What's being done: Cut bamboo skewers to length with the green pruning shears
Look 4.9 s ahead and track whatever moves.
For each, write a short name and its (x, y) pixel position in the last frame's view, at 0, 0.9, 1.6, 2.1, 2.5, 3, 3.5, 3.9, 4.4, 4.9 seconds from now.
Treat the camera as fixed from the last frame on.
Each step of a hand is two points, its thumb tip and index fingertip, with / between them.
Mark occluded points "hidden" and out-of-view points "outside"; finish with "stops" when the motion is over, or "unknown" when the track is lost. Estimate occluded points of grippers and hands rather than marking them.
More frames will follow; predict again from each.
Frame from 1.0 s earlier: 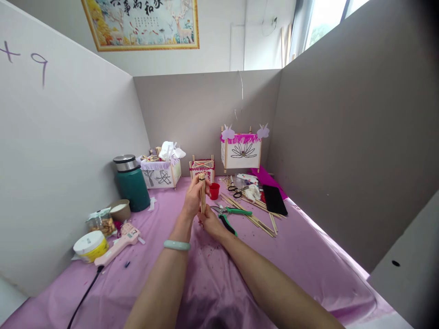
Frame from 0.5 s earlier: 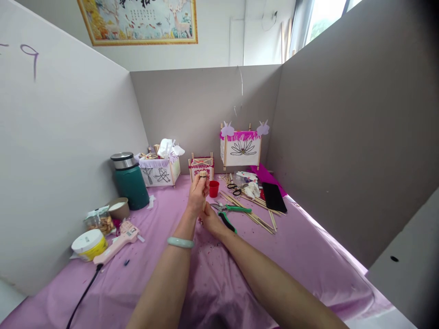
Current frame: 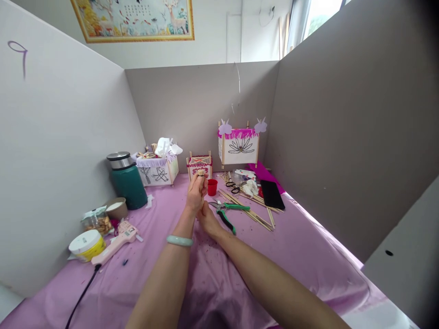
left hand: (203, 176)/(207, 177) (203, 176)/(199, 181) (202, 174)/(205, 174) (202, 180)/(206, 181) (200, 180)/(206, 185) (201, 176)/(205, 180) (205, 177)/(208, 181) (205, 185)/(208, 189) (205, 181)/(208, 183) (205, 176)/(206, 174)

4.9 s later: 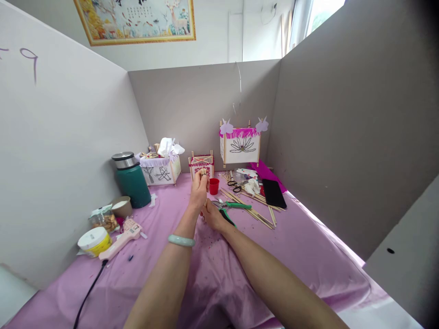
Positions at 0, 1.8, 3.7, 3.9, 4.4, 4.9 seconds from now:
banded bundle of short bamboo sticks: (204, 188) (202, 191) (161, 192) (166, 187) (178, 197) (162, 199)
green pruning shears: (227, 209) (227, 209) (184, 202) (183, 201) (184, 201) (171, 189)
left hand: (206, 175)/(208, 173) (206, 191)/(208, 195) (165, 191)/(166, 194) (171, 188)/(172, 194) (184, 210)/(179, 205) (173, 197)/(170, 200)
right hand: (200, 204)/(202, 207) (203, 208)/(203, 205) (175, 210)/(179, 209) (212, 201)/(213, 200) unknown

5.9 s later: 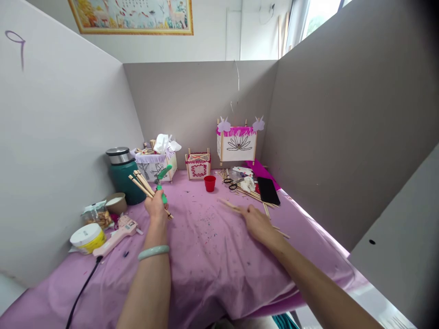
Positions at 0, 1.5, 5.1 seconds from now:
banded bundle of short bamboo sticks: (151, 193) (158, 191) (196, 197)
green pruning shears: (160, 182) (168, 191) (166, 202)
bunch of long bamboo skewers: (252, 218) (218, 214) (256, 217)
left hand: (163, 191)/(160, 195) (168, 197)/(162, 197) (206, 195)/(204, 203)
right hand: (250, 218)/(241, 208) (216, 216)/(208, 211) (263, 193)/(270, 192)

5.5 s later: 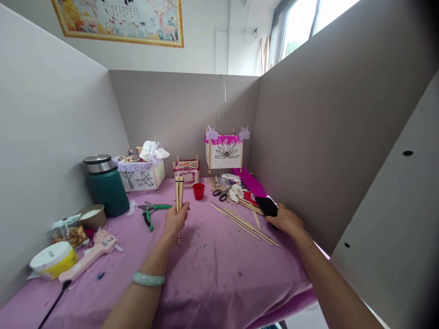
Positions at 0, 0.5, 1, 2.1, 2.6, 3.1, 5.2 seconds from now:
banded bundle of short bamboo sticks: (179, 206) (185, 205) (181, 205) (180, 200) (186, 210) (179, 211) (197, 194)
bunch of long bamboo skewers: (244, 224) (235, 221) (231, 224) hidden hidden (242, 221) (242, 221)
black smartphone: (268, 207) (276, 217) stops
small red cup: (198, 191) (198, 191) (198, 191) (198, 191) (176, 184) (161, 180) (164, 183)
left hand: (189, 201)/(187, 208) (196, 205)/(190, 210) (194, 204)/(190, 213) (192, 200)/(190, 208) (196, 206)/(195, 216) (188, 203)/(188, 216) unknown
right hand: (269, 216)/(277, 208) (238, 225)/(237, 220) (230, 226)/(222, 220) (215, 202)/(216, 199) (174, 185)/(179, 178) (160, 185)/(165, 177) (201, 180)/(193, 197)

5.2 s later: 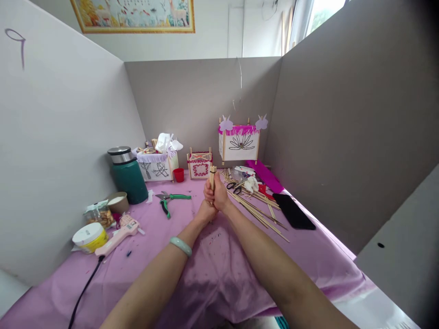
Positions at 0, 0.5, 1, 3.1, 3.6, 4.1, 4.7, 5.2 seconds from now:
right hand: (216, 173)/(209, 189) (220, 172)/(212, 188) (208, 180)/(208, 188) (209, 179)/(204, 176) unknown

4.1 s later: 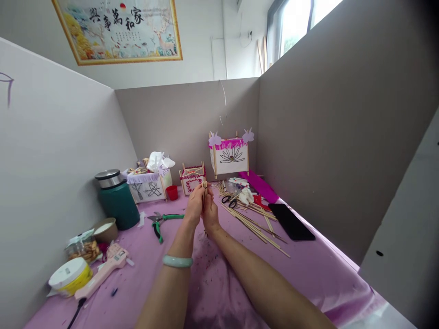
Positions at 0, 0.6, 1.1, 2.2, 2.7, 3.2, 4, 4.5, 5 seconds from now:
right hand: (207, 194)/(200, 193) (206, 195)/(199, 191) (208, 194)/(200, 207) (195, 212)/(200, 218) unknown

